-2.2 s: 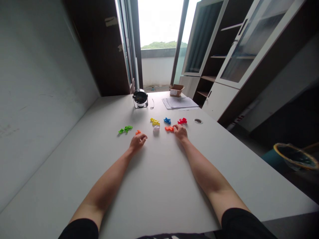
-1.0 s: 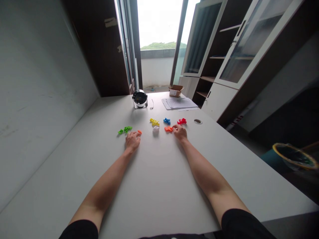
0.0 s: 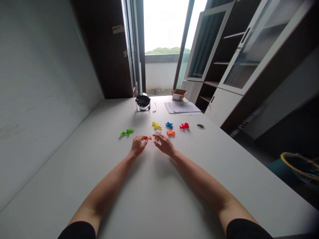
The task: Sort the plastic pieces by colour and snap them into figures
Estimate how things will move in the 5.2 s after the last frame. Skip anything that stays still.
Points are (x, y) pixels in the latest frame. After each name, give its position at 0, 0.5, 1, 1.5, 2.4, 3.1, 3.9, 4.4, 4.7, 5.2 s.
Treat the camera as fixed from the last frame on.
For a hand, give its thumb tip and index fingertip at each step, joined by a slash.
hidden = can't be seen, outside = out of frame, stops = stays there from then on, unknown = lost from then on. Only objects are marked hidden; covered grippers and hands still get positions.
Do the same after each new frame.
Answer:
left hand: (147, 140)/(148, 138) (149, 142)/(151, 141) (150, 141)/(151, 139) (150, 140)/(150, 140) (149, 141)/(150, 139) (148, 140)/(149, 142) (149, 141)/(150, 142) (151, 143)/(151, 142) (149, 141)/(150, 142) (147, 141)/(148, 145)
right hand: (155, 142)/(153, 137) (153, 143)/(153, 142) (154, 141)/(154, 143) (152, 144)/(151, 139) (153, 141)/(153, 145) (153, 142)/(152, 140) (153, 143)/(154, 141) (152, 144)/(154, 144) (153, 144)/(152, 143) (153, 144)/(151, 143)

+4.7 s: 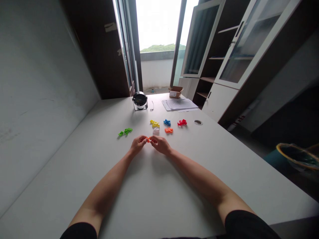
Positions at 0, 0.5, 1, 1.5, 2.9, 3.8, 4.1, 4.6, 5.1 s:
orange plastic piece: (149, 140) (148, 141) (165, 124) (168, 129) stops
green plastic piece: (130, 130) (130, 130) (130, 130) (130, 130) (130, 130) (135, 135) (136, 138) (142, 143) (147, 142)
green plastic piece: (121, 134) (121, 134) (121, 134) (121, 134) (121, 134) hidden hidden (125, 141) (125, 140)
left hand: (147, 139)/(148, 140) (145, 140)/(146, 144) (146, 139)/(148, 137) (147, 141)/(149, 139) (133, 135)/(135, 135) (136, 138)/(137, 133) (136, 140)/(137, 138) (140, 146)/(143, 144) (143, 144)/(145, 143)
right hand: (151, 142)/(150, 141) (151, 142)/(150, 142) (168, 128)/(168, 126) (170, 129)/(171, 130) (169, 129)/(169, 127) (148, 147)/(147, 149) (149, 145)/(148, 147) (150, 145)/(148, 147) (150, 145)/(148, 141)

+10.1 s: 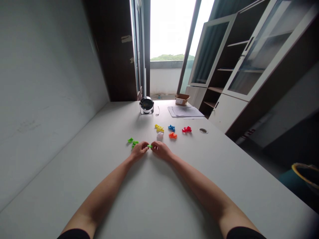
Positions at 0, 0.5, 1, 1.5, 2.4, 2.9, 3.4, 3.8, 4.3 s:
green plastic piece: (150, 147) (150, 146) (150, 147) (151, 146) (184, 137) stops
green plastic piece: (135, 143) (135, 143) (135, 143) (135, 143) (135, 143) (133, 141) (133, 140) (148, 145) (150, 147)
left hand: (149, 148)/(149, 147) (148, 145)/(149, 146) (148, 146)/(149, 147) (149, 147)/(150, 148) (133, 142)/(134, 139) (134, 142)/(134, 139) (135, 140)/(135, 139) (150, 146)/(149, 144) (152, 147)/(151, 147)
right hand: (153, 149)/(152, 148) (153, 148)/(152, 147) (153, 150)/(152, 148) (153, 148)/(153, 147) (185, 138)/(187, 137) (176, 137)/(176, 136) (156, 145)/(155, 146) (153, 150)/(152, 147) (152, 149)/(153, 150)

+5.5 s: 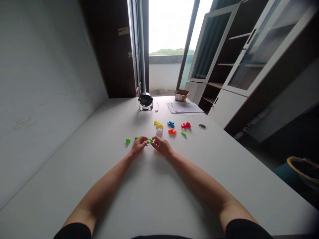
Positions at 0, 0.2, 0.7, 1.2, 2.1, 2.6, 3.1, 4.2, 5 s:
left hand: (149, 141)/(149, 141) (148, 141)/(149, 141) (148, 141)/(149, 139) (149, 142)/(150, 141) (149, 144)/(150, 141) (149, 145)/(150, 141) (149, 145)/(151, 143) (149, 145)/(151, 146) (148, 141)/(148, 147)

